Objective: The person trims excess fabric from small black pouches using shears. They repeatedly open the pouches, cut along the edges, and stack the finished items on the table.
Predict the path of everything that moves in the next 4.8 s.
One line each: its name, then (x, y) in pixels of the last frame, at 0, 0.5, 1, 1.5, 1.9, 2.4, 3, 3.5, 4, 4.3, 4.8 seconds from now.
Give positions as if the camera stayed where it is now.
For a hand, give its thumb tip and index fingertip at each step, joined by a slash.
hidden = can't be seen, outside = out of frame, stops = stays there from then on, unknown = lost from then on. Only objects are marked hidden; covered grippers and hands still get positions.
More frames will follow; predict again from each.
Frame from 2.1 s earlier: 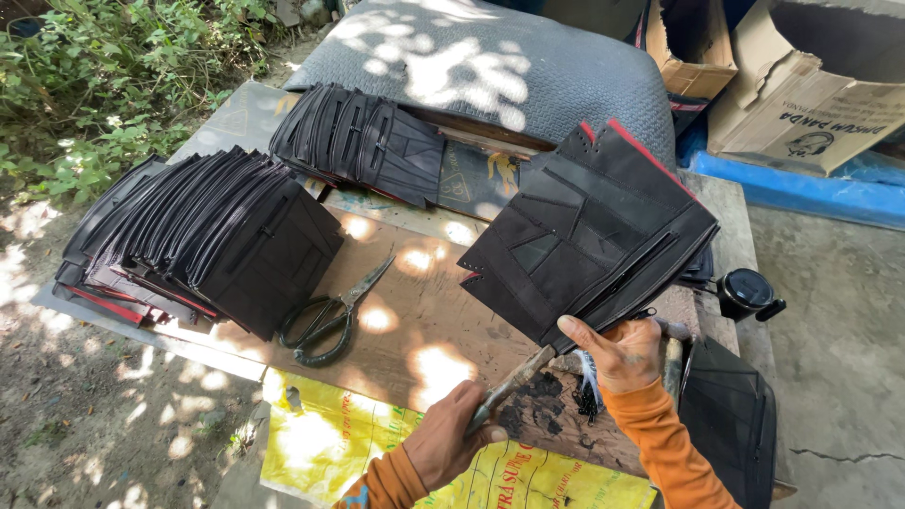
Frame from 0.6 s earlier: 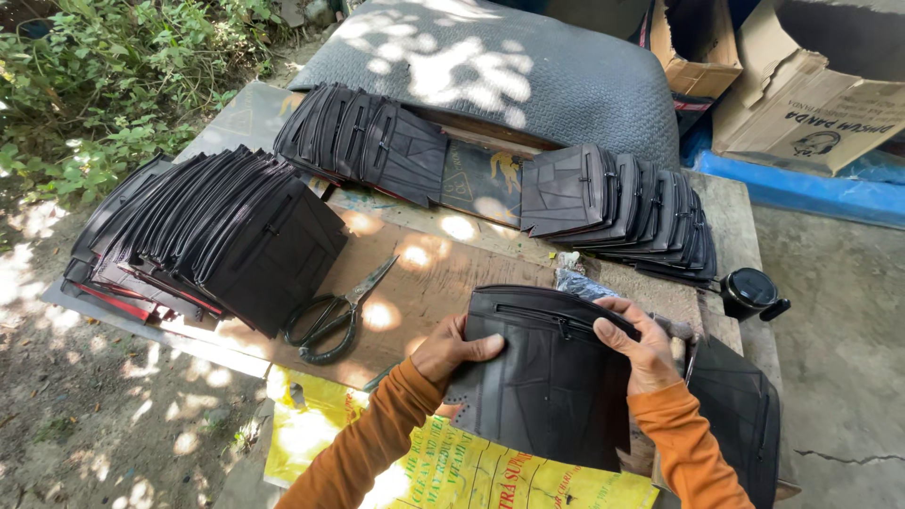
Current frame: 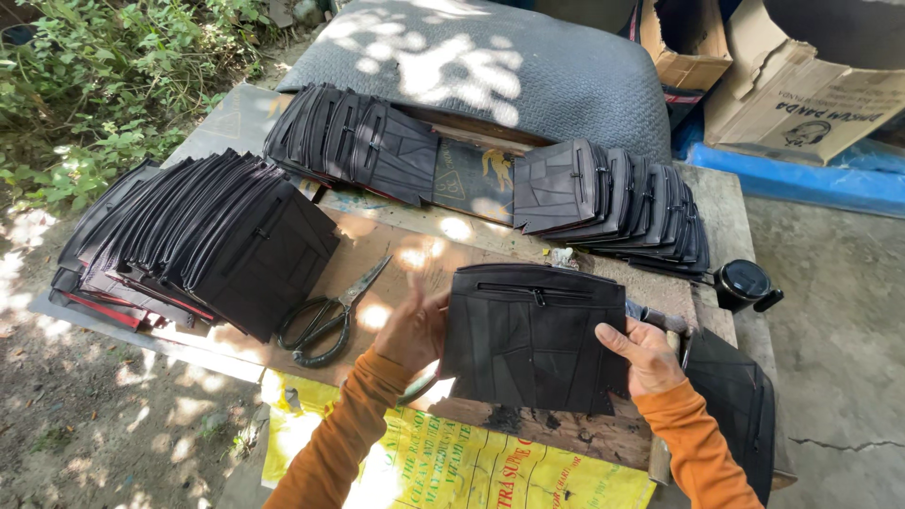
black zippered pouch with red lining: (532, 339) (522, 351) (505, 332) (534, 188) (555, 188) stops
black zippered pouch with red lining: (269, 259) (269, 259) (269, 259) (269, 259) (269, 259) (287, 255) (365, 290) (445, 400) (446, 402) (449, 399) (453, 394)
large black-handled shears: (344, 303) (344, 303) (344, 303) (344, 303) (344, 303) (344, 303) (344, 303) (344, 303) (379, 321) (418, 353) (424, 355)
left hand: (423, 283)/(475, 302) (466, 310)/(470, 301) (418, 308)/(421, 311) (397, 304)/(394, 291) (272, 285)/(240, 245) (267, 290)/(226, 271) (326, 306)/(303, 297) (318, 349)/(311, 320) (350, 358)/(358, 330) (373, 388)/(393, 350) (376, 388)/(397, 348)
right hand: (603, 331)/(590, 319) (588, 348)/(579, 338) (564, 307)/(560, 307) (573, 220)/(577, 228) (587, 293)/(584, 290) (600, 396)/(599, 389) (539, 362)/(522, 346) (511, 404)/(515, 379) (519, 372)/(523, 356) (510, 369)/(515, 351) (516, 355)/(512, 343)

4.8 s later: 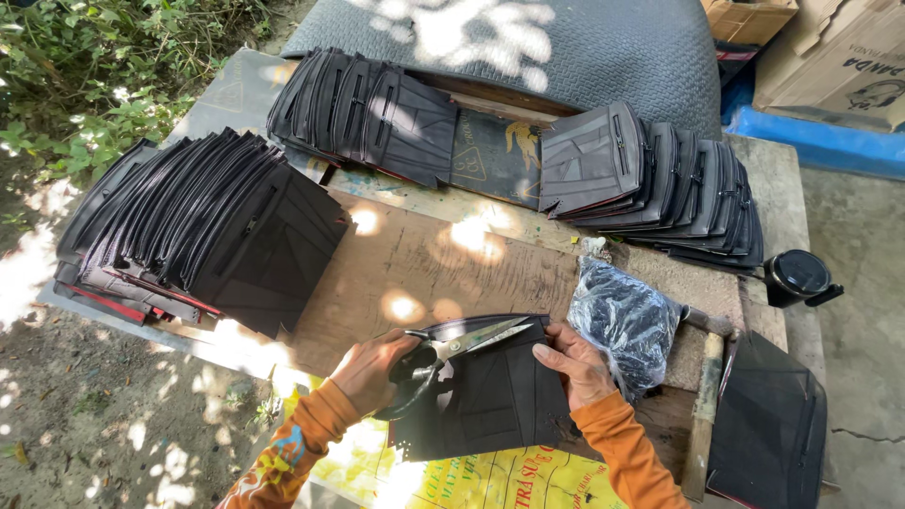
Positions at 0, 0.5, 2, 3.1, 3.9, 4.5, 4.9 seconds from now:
black zippered pouch with red lining: (474, 387) (476, 387) (466, 372) (452, 373) (451, 380) (451, 377) (457, 366)
large black-handled shears: (443, 351) (445, 344) (399, 290) (357, 382) (363, 376) (360, 377) (366, 338)
left hand: (394, 380)/(415, 338) (413, 366)/(425, 342) (407, 329)/(396, 305) (328, 432)/(334, 379) (339, 430)/(336, 378) (340, 423)/(346, 380) (381, 371)/(366, 356)
right hand: (541, 348)/(537, 334) (541, 350)/(537, 333) (456, 293)/(467, 298) (446, 292)/(456, 296) (442, 301)/(450, 304) (442, 299)/(454, 303) (458, 277)/(454, 278)

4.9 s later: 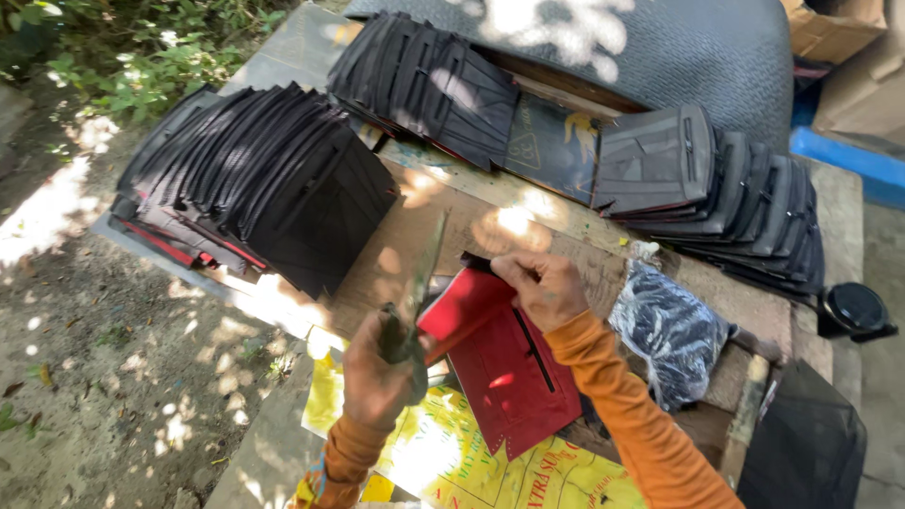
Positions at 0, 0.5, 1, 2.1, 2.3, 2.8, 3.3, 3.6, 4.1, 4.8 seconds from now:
black zippered pouch with red lining: (495, 351) (485, 320) (486, 306) (517, 344) (523, 349) (526, 349) (533, 351) (529, 349) (477, 338) (473, 335)
large black-handled shears: (410, 311) (381, 274) (311, 249) (558, 299) (559, 302) (565, 308) (543, 290) (532, 285) (410, 280) (385, 314)
left hand: (419, 346)/(406, 329) (400, 302)/(376, 299) (348, 288)/(322, 277) (507, 343)/(515, 292) (508, 342)/(518, 293) (510, 348)/(524, 302) (554, 341)/(546, 317) (548, 344)/(531, 320) (408, 317)/(404, 288) (364, 348)/(365, 308)
right hand: (507, 261)/(500, 262) (556, 449)/(561, 438) (603, 374)/(602, 368) (662, 313)/(643, 294) (662, 315)/(643, 294) (660, 319)/(641, 298) (649, 316)/(629, 290) (548, 338)/(564, 289) (494, 277)/(491, 274) (491, 272)/(491, 264)

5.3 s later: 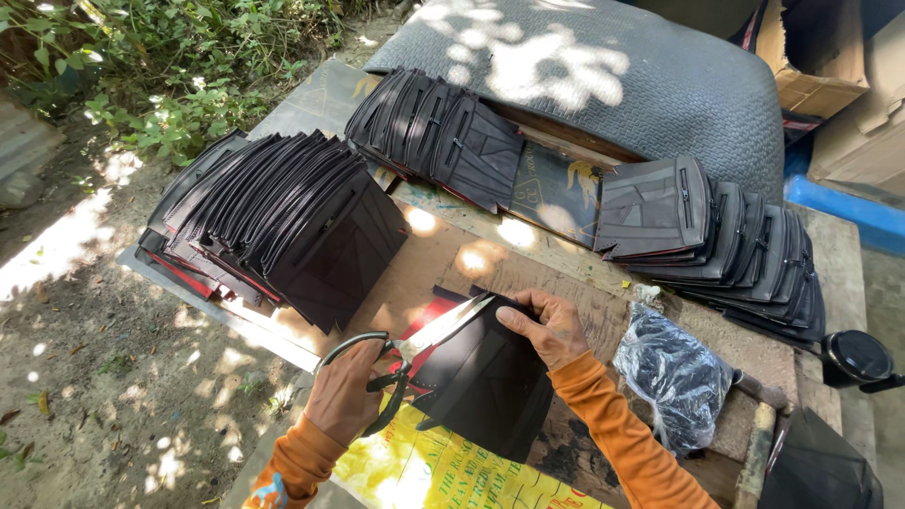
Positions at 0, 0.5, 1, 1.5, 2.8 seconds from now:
black zippered pouch with red lining: (481, 373) (486, 376) (537, 388) (561, 403) (561, 394)
large black-handled shears: (410, 349) (388, 311) (418, 306) stops
left hand: (379, 386)/(388, 343) (386, 336)/(369, 319) (481, 328)/(458, 299) (574, 392)/(585, 364) (573, 380)/(571, 362)
right hand: (504, 314)/(503, 308) (537, 334)/(531, 324) (656, 393)/(646, 382) (632, 388)/(632, 377) (710, 475)/(705, 467)

